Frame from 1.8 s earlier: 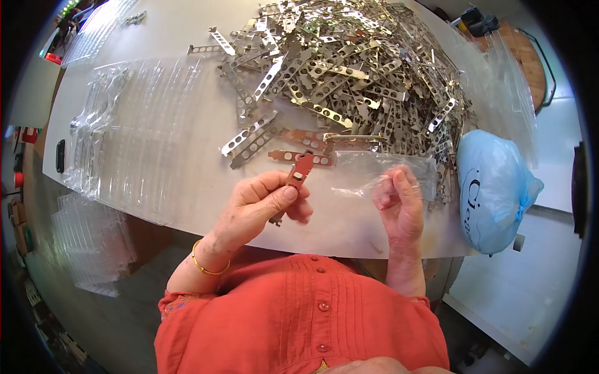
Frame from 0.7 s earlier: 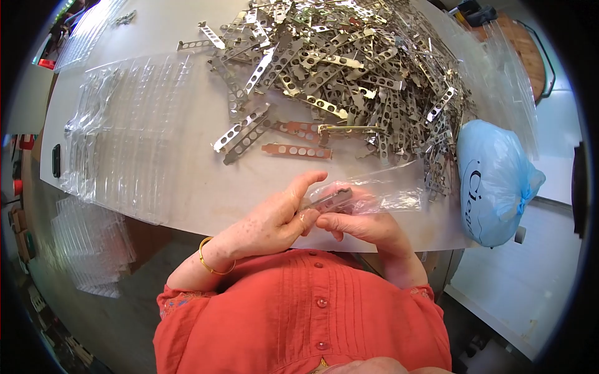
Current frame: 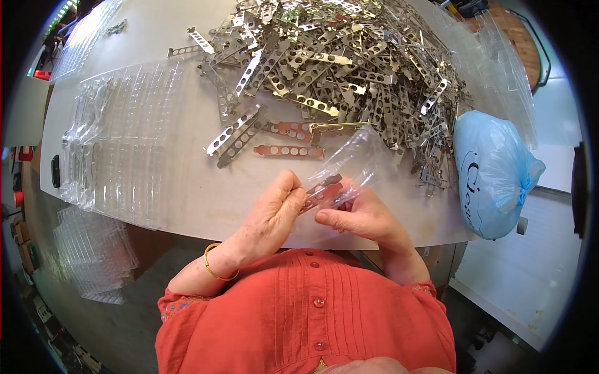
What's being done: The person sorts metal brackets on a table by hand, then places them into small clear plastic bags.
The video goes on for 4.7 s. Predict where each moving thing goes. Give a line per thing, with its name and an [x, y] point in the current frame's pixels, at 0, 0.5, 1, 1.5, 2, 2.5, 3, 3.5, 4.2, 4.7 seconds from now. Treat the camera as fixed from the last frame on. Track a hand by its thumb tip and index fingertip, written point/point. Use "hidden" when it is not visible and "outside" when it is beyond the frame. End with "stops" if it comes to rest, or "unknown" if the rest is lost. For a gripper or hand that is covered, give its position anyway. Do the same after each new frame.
perforated metal bracket: [313, 195] [318, 199] [316, 196] [317, 199] [322, 206] [325, 203] [329, 204] [340, 197] stops
small clear plastic bag: [343, 173] [342, 198] [335, 191] [321, 201] [331, 205] [329, 201] [332, 203] [339, 199] [333, 200] [330, 199]
left hand: [305, 193]/[306, 198] [306, 198]/[307, 202] [304, 195]/[306, 201] [295, 202]/[314, 190] [317, 207]/[318, 211] [314, 205]/[311, 208] [317, 203]/[311, 210] [304, 201]/[314, 201] [307, 203]/[307, 194] [298, 194]/[300, 192]
right hand: [318, 218]/[315, 201] [310, 218]/[306, 195] [317, 222]/[309, 182] [322, 214]/[310, 186] [321, 228]/[307, 191] [347, 209]/[334, 188] [342, 204]/[336, 206] [372, 182]/[363, 184] [361, 186]/[355, 189] [369, 184]/[361, 184]

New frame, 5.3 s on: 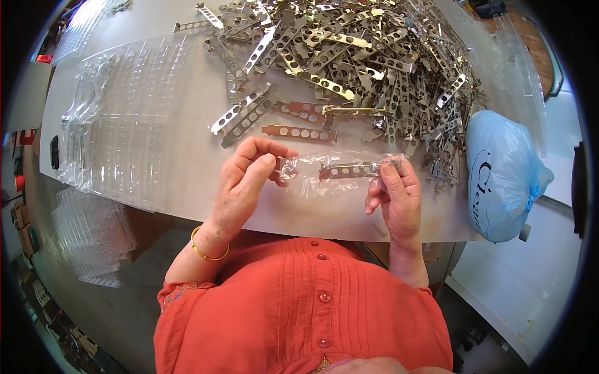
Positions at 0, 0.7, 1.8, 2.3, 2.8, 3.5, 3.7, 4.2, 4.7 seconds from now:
perforated metal bracket: [356, 170] [351, 177] [341, 194] [332, 218] [310, 240] [94, 138] [100, 134] [109, 137] hidden
small clear plastic bag: [340, 173] [344, 181] [326, 192] [328, 218] [309, 241] [93, 136] [99, 132] [108, 135] hidden
left hand: [278, 163]/[286, 152] [315, 196]/[315, 172] [301, 180]/[294, 176] [316, 213]/[313, 200] [292, 230]/[287, 229] [86, 159]/[86, 161] [93, 154]/[93, 156] [102, 154]/[101, 155] [100, 151]/[97, 153]
right hand: [390, 166]/[382, 171] [374, 175]/[368, 174] [377, 180]/[377, 179] [352, 200]/[355, 199] [324, 222]/[327, 209] [325, 194]/[320, 178] [322, 189]/[316, 175] [320, 187]/[313, 178] [322, 191]/[314, 181]

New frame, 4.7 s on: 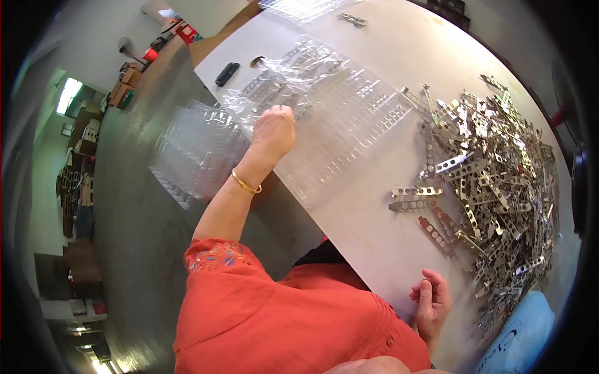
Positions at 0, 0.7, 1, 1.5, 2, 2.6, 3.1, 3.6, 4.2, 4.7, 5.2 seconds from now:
perforated metal bracket: [414, 204] [414, 204] [414, 204] [414, 204] [414, 204] [414, 204] [414, 204] [414, 204] [412, 213] [428, 241] [423, 246]
left hand: [294, 121]/[289, 119] [399, 266]/[384, 271] [399, 265]/[387, 270] [400, 264]/[387, 269] [400, 263]/[387, 267] [402, 267]/[388, 268] [397, 263]/[382, 263] [399, 265]/[383, 263] [399, 265]/[383, 264] [398, 255]/[396, 260] [410, 260]/[408, 263]
right hand: [426, 282]/[425, 272] [409, 317]/[414, 329] [416, 320]/[423, 333] [487, 361]/[492, 365] unknown

